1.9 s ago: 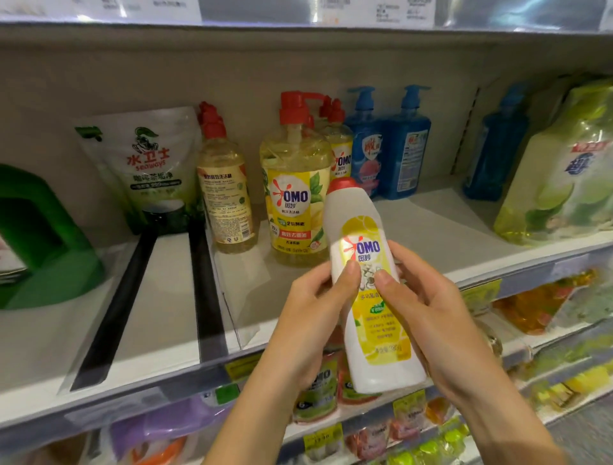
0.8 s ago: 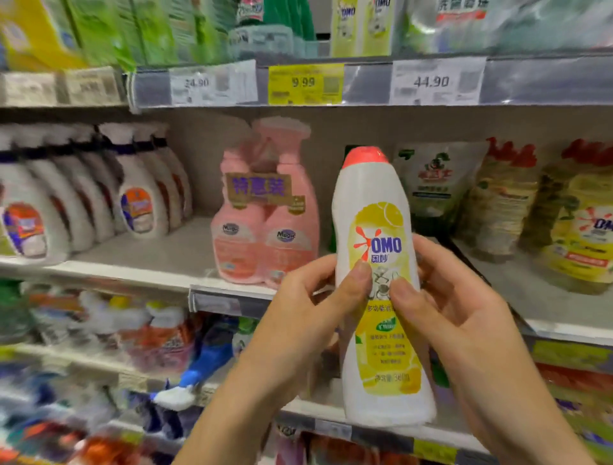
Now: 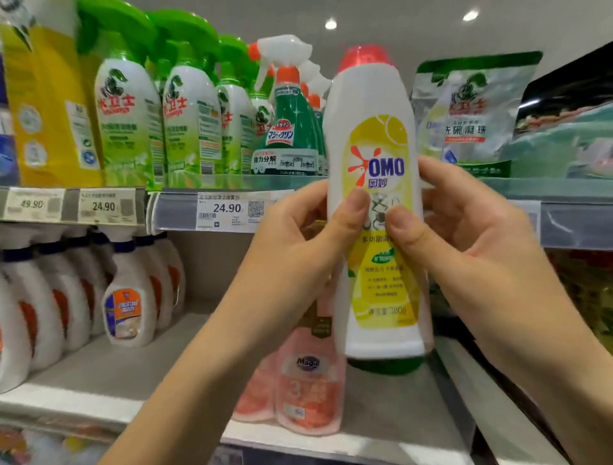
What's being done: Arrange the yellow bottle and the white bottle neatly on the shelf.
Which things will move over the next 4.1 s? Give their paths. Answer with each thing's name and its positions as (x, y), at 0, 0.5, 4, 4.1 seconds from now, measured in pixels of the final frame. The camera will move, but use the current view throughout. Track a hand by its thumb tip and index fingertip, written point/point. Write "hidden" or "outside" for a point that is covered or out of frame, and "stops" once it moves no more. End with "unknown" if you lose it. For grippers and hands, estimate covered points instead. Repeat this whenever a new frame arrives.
white OMO bottle with red cap: (376, 206) (383, 64) hidden hidden
left hand: (367, 198)/(388, 199) (367, 36)/(383, 68) unknown
right hand: (393, 212)/(385, 151) (369, 47)/(373, 36) unknown

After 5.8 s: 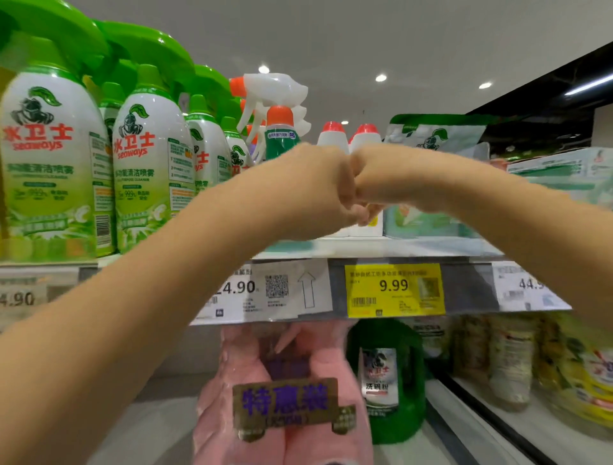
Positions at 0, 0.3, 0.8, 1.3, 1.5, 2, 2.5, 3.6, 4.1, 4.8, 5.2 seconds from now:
yellow OMO pump bottle: (586, 372) (586, 372) (586, 372) (586, 372) (586, 372) (586, 372) (593, 358) outside outside outside outside
left hand: (374, 203)/(360, 212) (463, 295)/(447, 304) outside outside outside outside outside/(611, 356) outside outside outside outside
right hand: (332, 192)/(330, 197) (426, 275)/(417, 285) outside outside outside outside outside outside outside outside outside

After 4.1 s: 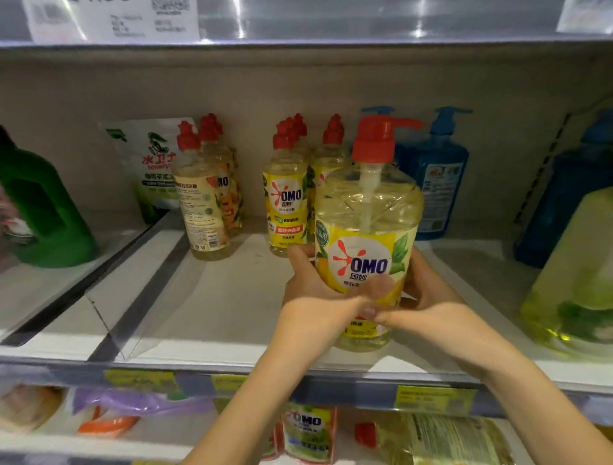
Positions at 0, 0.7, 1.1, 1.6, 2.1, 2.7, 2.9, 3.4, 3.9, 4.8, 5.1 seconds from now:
yellow OMO pump bottle: (367, 244) (360, 288) (360, 288) hidden hidden hidden hidden hidden hidden hidden hidden
yellow OMO pump bottle: (441, 439) (441, 439) (441, 439) (443, 457) (434, 439) (421, 427) (429, 415) (472, 391) (510, 387) (520, 389) (520, 389)
yellow OMO pump bottle: hidden (401, 389) (401, 389) (401, 389) (401, 389) (401, 389) (401, 389) (401, 389) (401, 389) (402, 364) (409, 371)
left hand: (388, 280)/(324, 245) (376, 435)/(359, 376) outside/(401, 460) outside/(402, 423) (405, 464)/(395, 429) outside/(376, 452) outside/(410, 413) (501, 448)/(444, 389) (519, 430)/(467, 383) (416, 392)/(372, 356) (417, 392)/(375, 352)
right hand: (356, 319)/(368, 241) (412, 427)/(417, 389) outside outside/(437, 462) outside/(422, 412) outside/(427, 407) outside/(446, 412) outside/(471, 390) (501, 442)/(494, 395) (400, 389)/(407, 359) (406, 407)/(407, 363)

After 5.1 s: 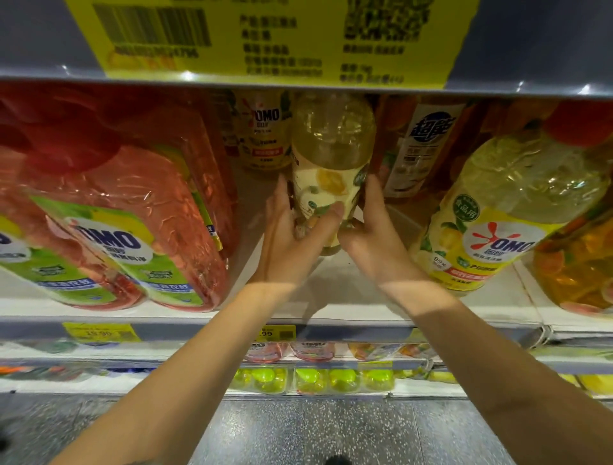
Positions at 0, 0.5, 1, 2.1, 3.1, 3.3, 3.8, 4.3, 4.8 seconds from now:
yellow OMO pump bottle: (508, 209) (508, 209) (508, 209) (508, 209) (489, 202) (436, 190) (361, 163) (346, 153) (341, 147)
yellow OMO pump bottle: (331, 165) (341, 182) (321, 176) (258, 134) (256, 158) stops
left hand: (346, 205)/(292, 162) (360, 225)/(330, 180) (314, 205)/(276, 173) (270, 225)/(263, 195) (429, 269)/(417, 211) (398, 260)/(376, 203) (356, 241)/(331, 180) (352, 224)/(336, 197) (342, 211)/(337, 164)
right hand: (329, 232)/(341, 173) (346, 257)/(390, 192) (296, 230)/(343, 176) (267, 203)/(269, 188) (444, 260)/(504, 214) (400, 245)/(455, 197) (339, 200)/(382, 168) (331, 180)/(377, 160) (327, 174)/(365, 160)

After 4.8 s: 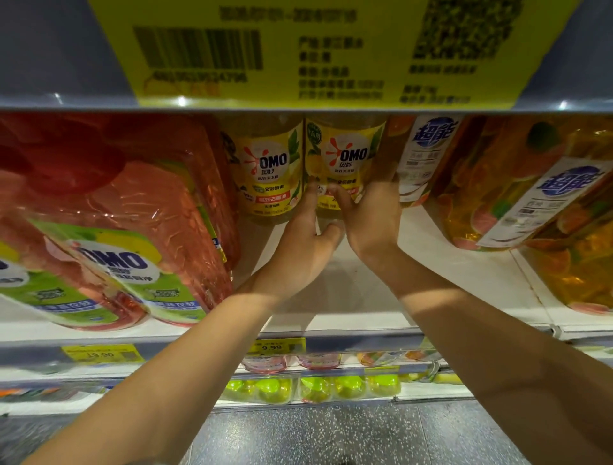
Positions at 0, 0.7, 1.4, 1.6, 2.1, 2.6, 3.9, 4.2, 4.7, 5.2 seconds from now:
yellow OMO pump bottle: hidden hidden hidden hidden hidden hidden hidden (398, 307) (336, 230) (317, 215)
yellow OMO pump bottle: (343, 153) (313, 178) stops
left hand: (349, 218)/(341, 171) (337, 254)/(349, 249) unknown
right hand: (329, 181)/(367, 165) (345, 242)/(337, 251) unknown

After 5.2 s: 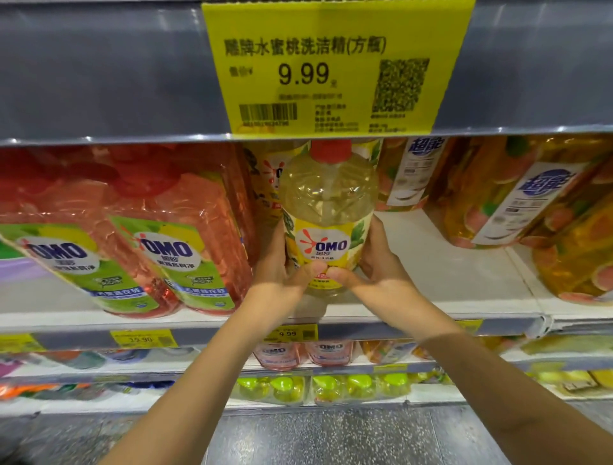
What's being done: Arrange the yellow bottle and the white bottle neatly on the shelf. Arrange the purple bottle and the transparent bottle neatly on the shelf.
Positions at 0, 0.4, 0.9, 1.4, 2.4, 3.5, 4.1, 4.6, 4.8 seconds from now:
yellow OMO pump bottle: (328, 216) (300, 200) (291, 195) (291, 196) (291, 196) hidden hidden hidden hidden
purple spray bottle twin pack: (17, 267) (17, 267) (17, 267) (17, 267) (17, 267) (45, 227) (6, 222) outside outside
left hand: (330, 262)/(302, 218) (298, 238)/(273, 207) (290, 244)/(260, 216) (297, 241)/(298, 226) unknown
right hand: (326, 269)/(349, 208) (302, 244)/(324, 188) (297, 237)/(314, 188) (307, 236)/(315, 230) unknown

